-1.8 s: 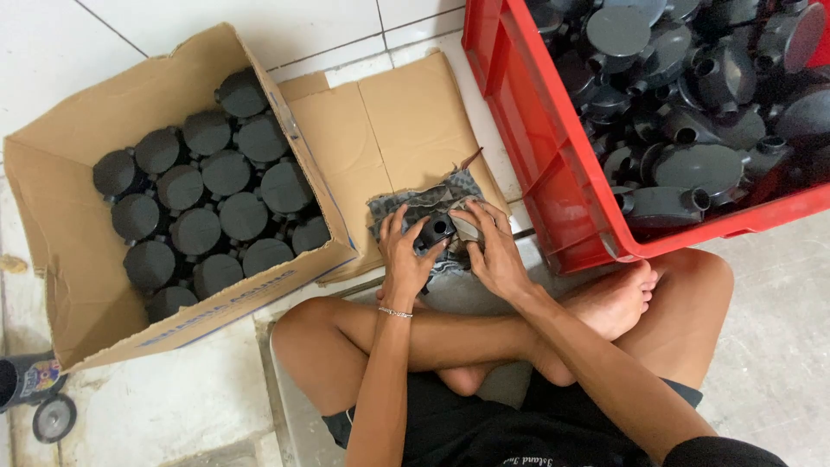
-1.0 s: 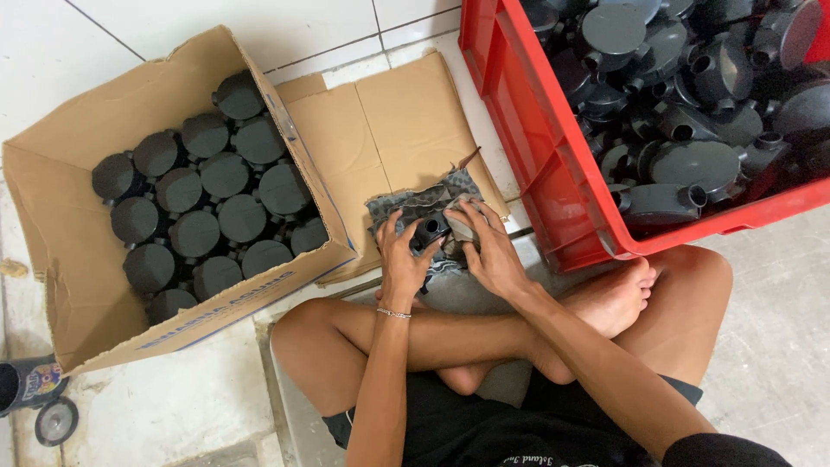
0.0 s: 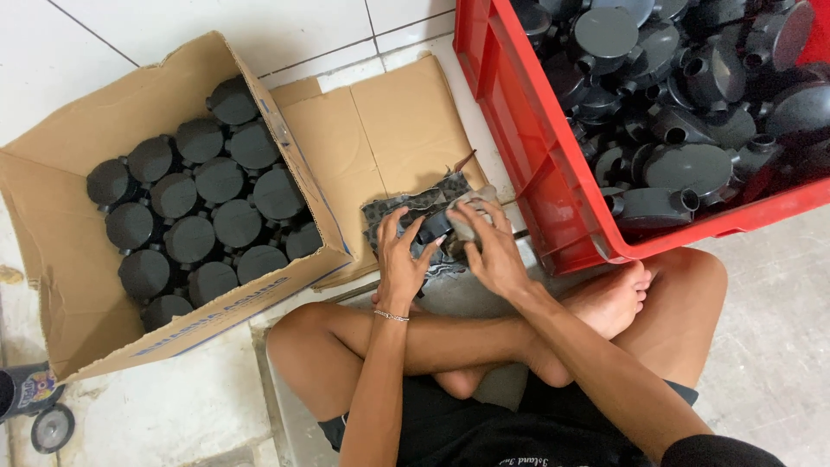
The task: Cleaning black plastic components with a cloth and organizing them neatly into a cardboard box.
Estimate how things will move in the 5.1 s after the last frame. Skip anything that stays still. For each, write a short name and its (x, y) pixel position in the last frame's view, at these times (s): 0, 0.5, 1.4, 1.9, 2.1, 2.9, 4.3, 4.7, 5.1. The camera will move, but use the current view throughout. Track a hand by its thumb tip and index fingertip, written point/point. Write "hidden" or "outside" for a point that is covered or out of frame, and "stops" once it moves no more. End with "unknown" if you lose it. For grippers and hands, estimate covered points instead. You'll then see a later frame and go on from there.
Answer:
grey-beige wiping cloth: (467, 215) (478, 221) (474, 231) (458, 222) (464, 221) (465, 223) (471, 225) (468, 231) (465, 226)
right hand: (471, 242)/(456, 201) (480, 239)/(477, 193) (479, 234)/(477, 186) (465, 249)/(448, 204) (472, 243)/(466, 196) (474, 244)/(462, 198) (478, 237)/(473, 195) (474, 236)/(465, 204) (472, 242)/(464, 199)

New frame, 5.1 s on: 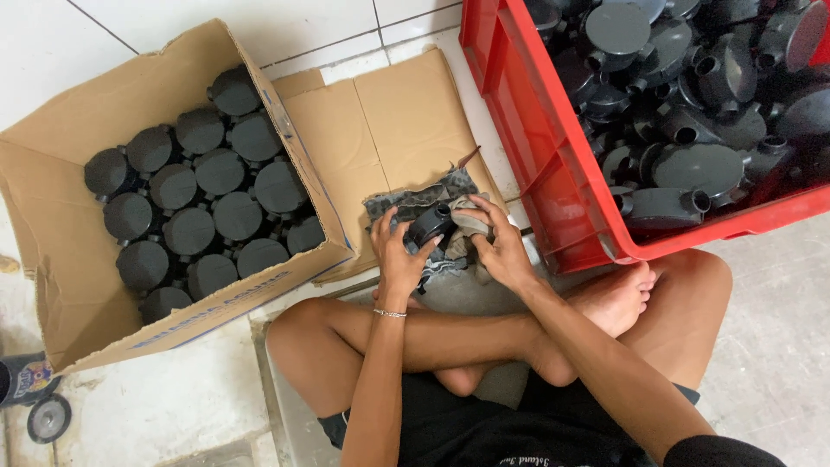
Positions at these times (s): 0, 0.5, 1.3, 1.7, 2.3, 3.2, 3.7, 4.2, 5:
grey-beige wiping cloth: (469, 224) (469, 226) (469, 226) (479, 225) (468, 225) (454, 231) (431, 218) (463, 228) (462, 231)
left hand: (438, 236)/(416, 221) (437, 237)/(416, 224) (435, 232)/(413, 224) (432, 227)/(412, 232) (444, 258)/(409, 221) stops
right hand: (476, 240)/(470, 197) (474, 240)/(467, 199) (471, 246)/(466, 208) (482, 226)/(482, 194) (466, 241)/(464, 206) (471, 258)/(449, 242) (451, 244)/(423, 229) (482, 251)/(457, 233) (482, 257)/(459, 240)

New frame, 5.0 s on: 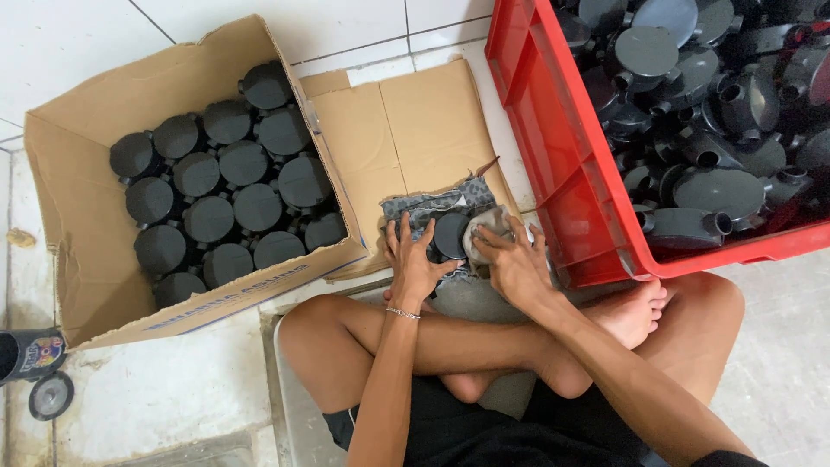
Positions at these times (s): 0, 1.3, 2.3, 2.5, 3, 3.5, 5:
round black plastic component: (453, 235) (448, 239) (454, 245) (454, 247) (455, 218) (381, 201) (293, 240)
grey-beige wiping cloth: (488, 235) (457, 231) (489, 221) (503, 250) stops
left hand: (460, 259)/(432, 217) (455, 264)/(428, 218) (472, 264)/(445, 224) (475, 255)/(443, 218) (470, 271)/(439, 194) (414, 234)/(358, 151) (287, 257)/(278, 250)
right hand: (499, 262)/(476, 244) (473, 267)/(444, 250) (471, 275)/(463, 230) (472, 269)/(465, 232) (480, 229)/(473, 180) (411, 182)/(390, 151) (303, 251)/(299, 230)

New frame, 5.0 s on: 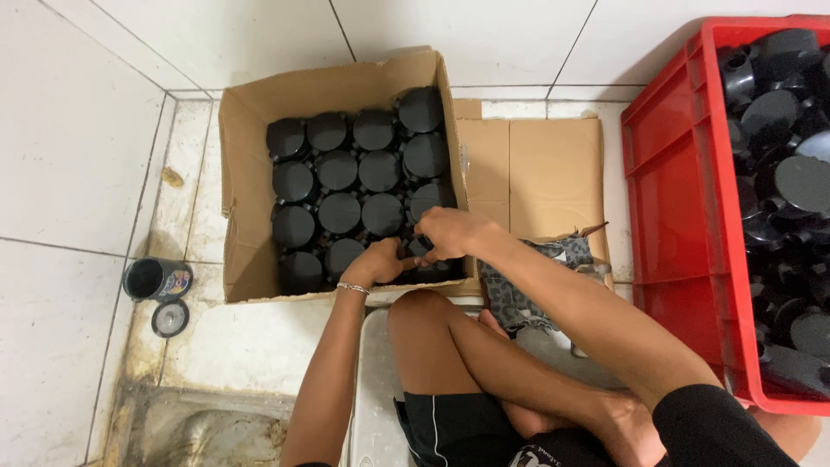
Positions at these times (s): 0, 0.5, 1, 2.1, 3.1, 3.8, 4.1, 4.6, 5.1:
round black plastic component: (416, 248) (424, 252) (447, 255) (489, 278) stops
round black plastic component: hidden hidden hidden hidden outside outside outside (712, 277) (594, 291)
left hand: (410, 264)/(397, 251) (412, 264)/(407, 262) (431, 257)/(426, 255) (758, 259)/(750, 252) (805, 246)/outside outside outside (709, 263)/(666, 242) (599, 302)/(573, 269)
right hand: (426, 262)/(423, 239) (444, 239)/(435, 238) (461, 270)/(465, 256) (798, 290)/(799, 264) outside outside outside (713, 326)/(737, 236) (602, 330)/(603, 264)

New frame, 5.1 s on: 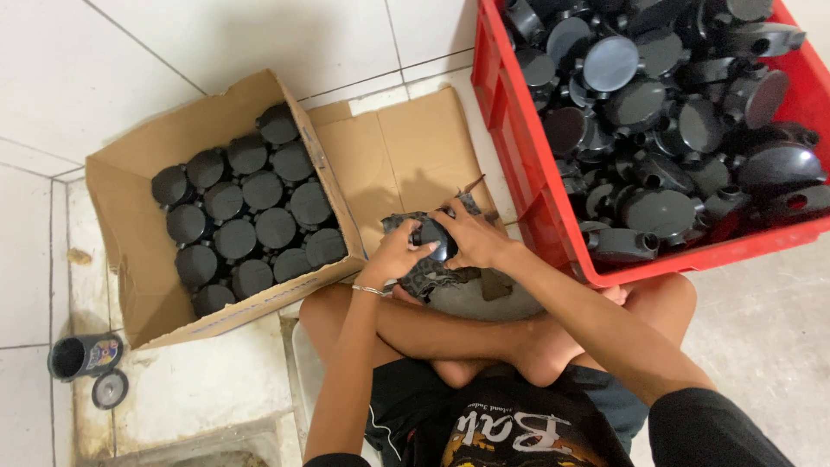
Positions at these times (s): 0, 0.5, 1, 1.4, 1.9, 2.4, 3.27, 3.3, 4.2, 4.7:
round black plastic component: (433, 239) (425, 250) (427, 249) (428, 257) (426, 251) stops
grey-beige wiping cloth: (490, 275) (490, 275) (475, 252) (459, 247) (429, 243) (444, 258) (440, 258) (439, 262) (433, 254) (431, 240)
left hand: (433, 245)/(417, 227) (428, 262)/(406, 249) (430, 271)/(407, 238) (438, 275)/(416, 241) (436, 271)/(414, 243) (433, 266)/(414, 236) (436, 268)/(416, 234) stops
right hand: (448, 268)/(433, 214) (441, 270)/(425, 228) (467, 271)/(458, 240) (467, 246)/(459, 220) (432, 268)/(420, 238) (444, 267)/(438, 254) (441, 268)/(433, 255) (443, 265)/(436, 252) (443, 272)/(429, 258) (432, 246)/(424, 233)

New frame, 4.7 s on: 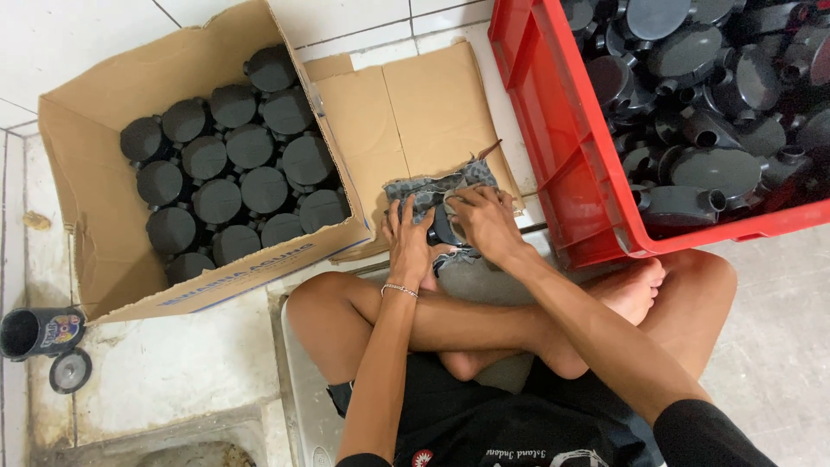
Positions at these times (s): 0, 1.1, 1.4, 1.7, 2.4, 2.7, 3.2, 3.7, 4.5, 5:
grey-beige wiping cloth: (459, 208) (457, 207) (455, 218) (480, 227) (450, 211) (471, 226) (467, 217) (460, 227) (453, 201) (475, 225)
right hand: (455, 218)/(446, 202) (451, 222)/(445, 196) (455, 247)/(447, 226) (476, 240)/(476, 220) (446, 241)/(441, 226) (468, 258)/(461, 242) (458, 217)/(458, 202) (457, 258)/(450, 242) (445, 228)/(440, 213) (473, 260)/(465, 245)

